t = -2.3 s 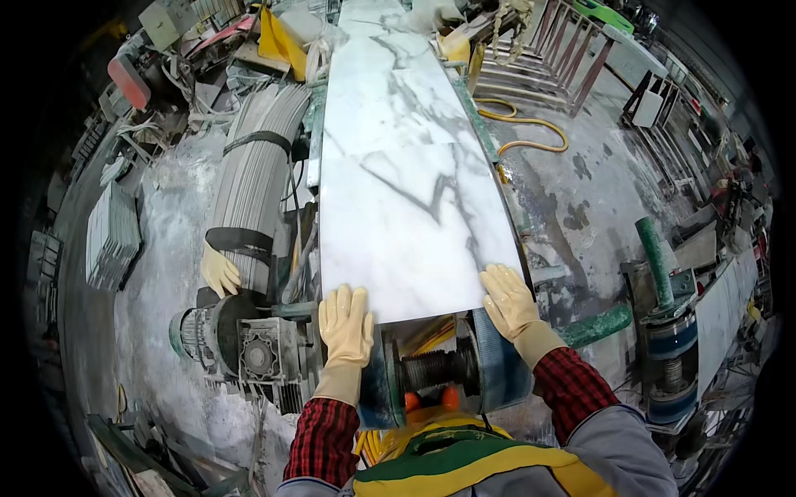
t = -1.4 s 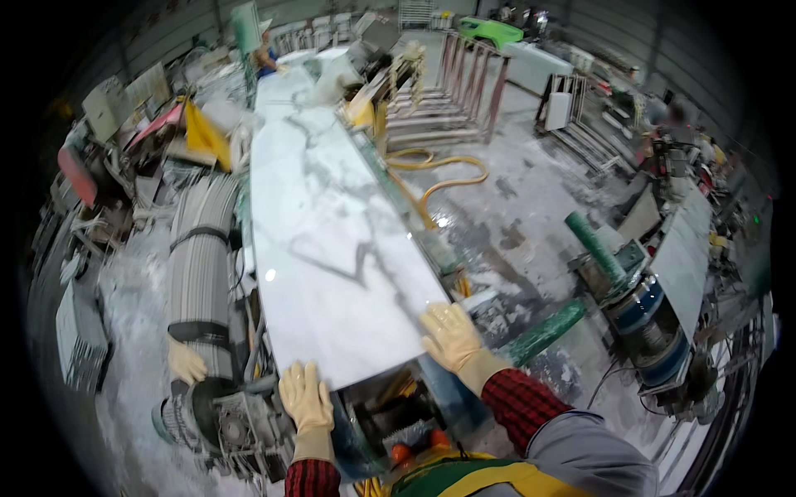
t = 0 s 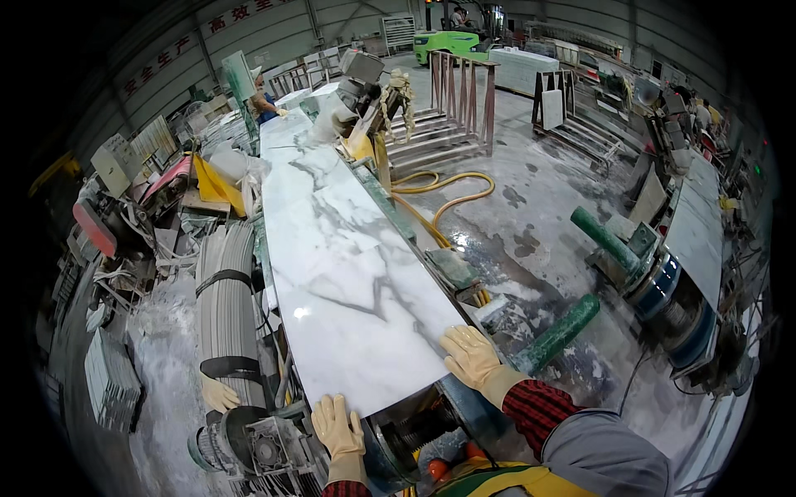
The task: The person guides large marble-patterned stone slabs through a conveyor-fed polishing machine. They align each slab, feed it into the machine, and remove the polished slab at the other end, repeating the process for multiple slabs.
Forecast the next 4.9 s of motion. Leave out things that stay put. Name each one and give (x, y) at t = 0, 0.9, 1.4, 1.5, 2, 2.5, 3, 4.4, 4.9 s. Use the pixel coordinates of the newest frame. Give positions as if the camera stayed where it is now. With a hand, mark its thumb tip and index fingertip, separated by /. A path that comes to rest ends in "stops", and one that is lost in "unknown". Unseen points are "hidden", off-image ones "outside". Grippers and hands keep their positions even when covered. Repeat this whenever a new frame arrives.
white marble slab with V-shaped grey vein: (361, 323) (361, 328) (363, 330) (365, 331) (369, 332) (372, 334) (378, 340) (376, 346) (374, 348)
left hand: (353, 415)/(339, 398) (355, 420)/(341, 403) (356, 423)/(343, 407) (357, 423)/(343, 407) (359, 427)/(345, 411) (362, 415)/(344, 396) (366, 401)/(350, 379) (366, 411)/(347, 388) (366, 414)/(349, 392)

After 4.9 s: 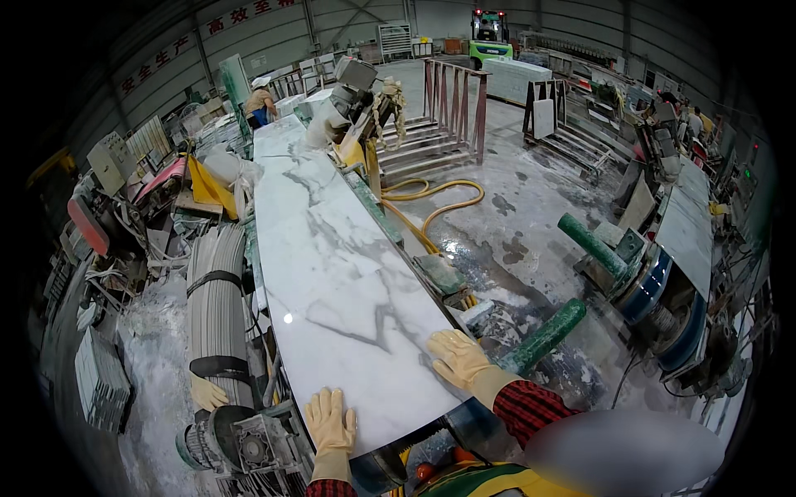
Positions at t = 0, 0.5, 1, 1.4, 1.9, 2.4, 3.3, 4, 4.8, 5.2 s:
white marble slab with V-shaped grey vein: (361, 348) (363, 349) (365, 351) (366, 353) (369, 355) (372, 358) (386, 378) (388, 383) (416, 410) (411, 408)
left hand: (352, 414)/(336, 392) (354, 417)/(338, 396) (355, 420)/(339, 399) (355, 421)/(341, 402) (357, 424)/(342, 405) (357, 427)/(343, 409) (355, 435)/(344, 415) (418, 437)/(407, 414) (374, 406)/(364, 380) (348, 362)/(326, 348)
right hand: (436, 364)/(431, 343) (439, 367)/(434, 345) (441, 369)/(436, 348) (443, 372)/(438, 351) (445, 375)/(440, 354) (447, 380)/(442, 358) (417, 466)/(409, 458) (436, 427)/(433, 426) (465, 476)/(465, 473) (452, 472)/(447, 473)

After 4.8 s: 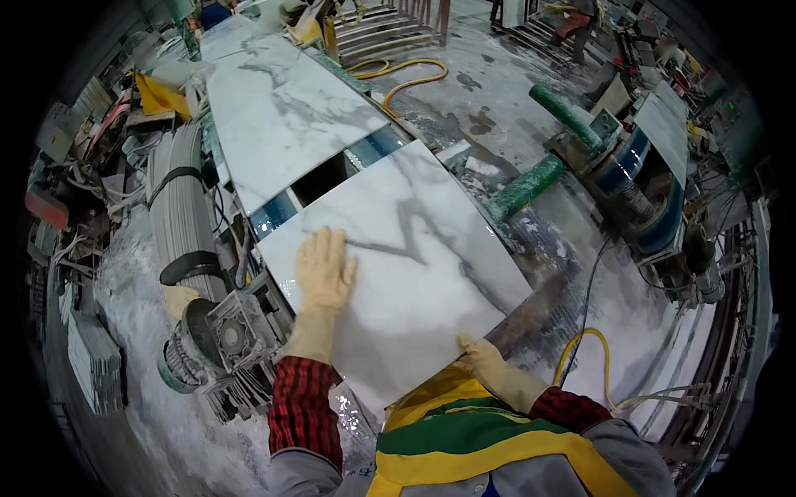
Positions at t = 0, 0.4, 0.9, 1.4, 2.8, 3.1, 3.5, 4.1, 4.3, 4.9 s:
white marble slab with V-shaped grey vein: (396, 265) (419, 244) (587, 211) (731, 201) (686, 141) (685, 139) (690, 135) (681, 139) (683, 138) (690, 132)
left hand: (351, 263)/(336, 234) (318, 213)/(291, 207) (311, 246)/(296, 258) (481, 170)/(474, 195) (592, 146)/(583, 153) (590, 153)/(585, 165) (589, 155)/(587, 162) (598, 170)/(594, 189) (600, 169)/(597, 188) (606, 166)/(603, 187)
right hand: (457, 340)/(455, 338) (443, 336)/(437, 340) (486, 315)/(481, 311) (643, 239)/(629, 250) (651, 241)/(645, 249) (649, 255)/(644, 260) (653, 242)/(649, 250) (644, 237)/(630, 239) (646, 233)/(632, 235) (653, 220)/(638, 229)

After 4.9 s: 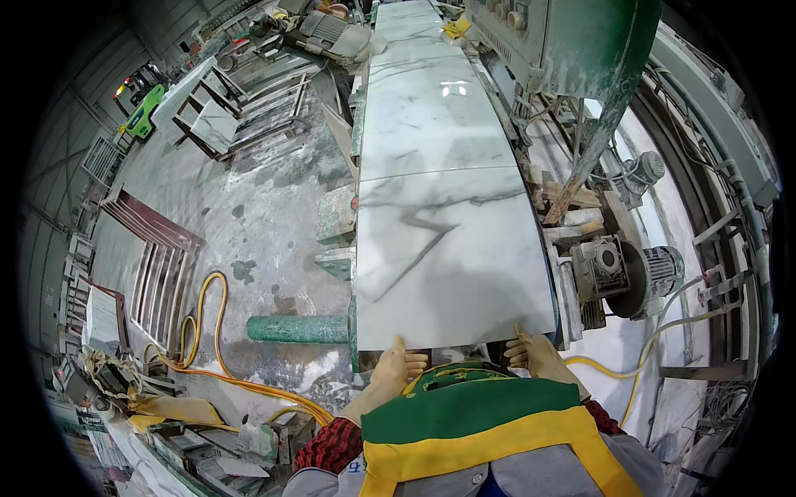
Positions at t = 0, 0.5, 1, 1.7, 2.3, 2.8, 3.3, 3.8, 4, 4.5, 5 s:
white marble slab with V-shaped grey vein: (453, 252) (451, 239) (454, 237) (442, 245) (425, 254) (442, 254) (445, 249) (433, 245) stops
left hand: (397, 336)/(419, 355) (398, 332)/(417, 350) (401, 329)/(416, 351) (351, 421)/(368, 427) (374, 460)/(390, 457) outside outside outside outside outside outside
right hand: (518, 323)/(507, 347) (522, 318)/(515, 347) (519, 319)/(515, 346) (412, 311)/(409, 282) (422, 295)/(414, 268) (435, 308)/(418, 294) (489, 276)/(479, 265) outside outside outside outside

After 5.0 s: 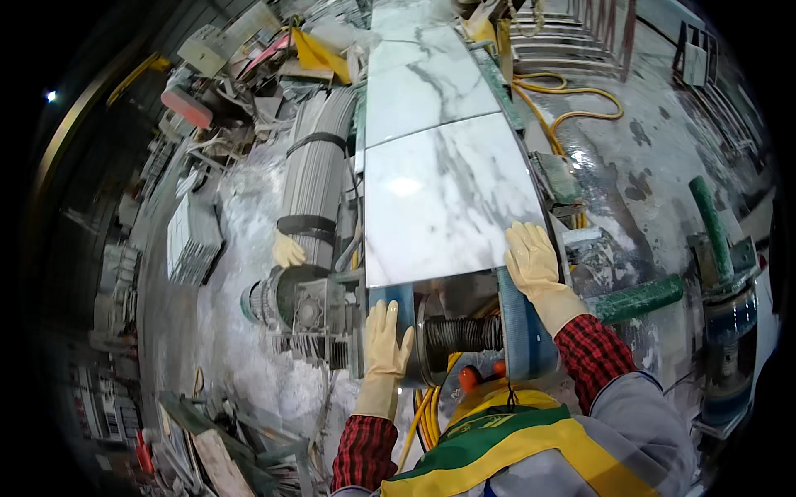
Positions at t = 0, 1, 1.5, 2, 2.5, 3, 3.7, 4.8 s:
white marble slab with long grey streaks: (448, 199) (452, 197) (449, 200) (452, 201) (451, 204) (452, 206) (450, 212) (458, 223)
left hand: (408, 330)/(391, 303) (416, 288)/(404, 267) (412, 296)/(401, 273) (412, 298)/(401, 277) (411, 302)/(400, 280) (410, 306)/(401, 285) (408, 312)/(400, 290) (419, 291)/(408, 264)
right hand: (510, 253)/(512, 230) (520, 257)/(526, 233) (519, 264)/(523, 241) (521, 267)/(525, 244) (521, 271)/(526, 249) (523, 277)/(527, 254) (523, 264)/(525, 256) (528, 278)/(528, 259)

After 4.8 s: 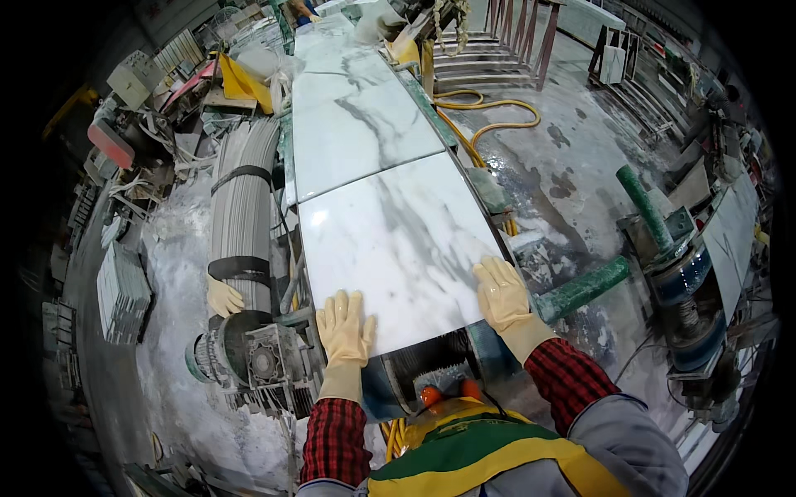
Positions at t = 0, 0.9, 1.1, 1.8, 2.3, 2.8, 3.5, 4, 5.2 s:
white marble slab with long grey streaks: (400, 246) (398, 257) (400, 261) (400, 266) (402, 271) (405, 274) (404, 271) (409, 282) (416, 288)
left hand: (371, 321)/(355, 294) (373, 327)/(356, 304) (374, 328)/(357, 303) (367, 316)/(350, 292) (365, 319)/(341, 295) (368, 314)/(343, 291) (368, 314)/(349, 290) (368, 313)/(351, 289) (421, 381)/(422, 356)
right hand: (481, 288)/(479, 270) (469, 270)/(468, 242) (471, 270)/(467, 244) (455, 230)/(455, 203) (380, 265)/(384, 232) (439, 329)/(439, 297) (461, 346)/(465, 318) (468, 355)/(475, 325) (449, 359)/(443, 352)

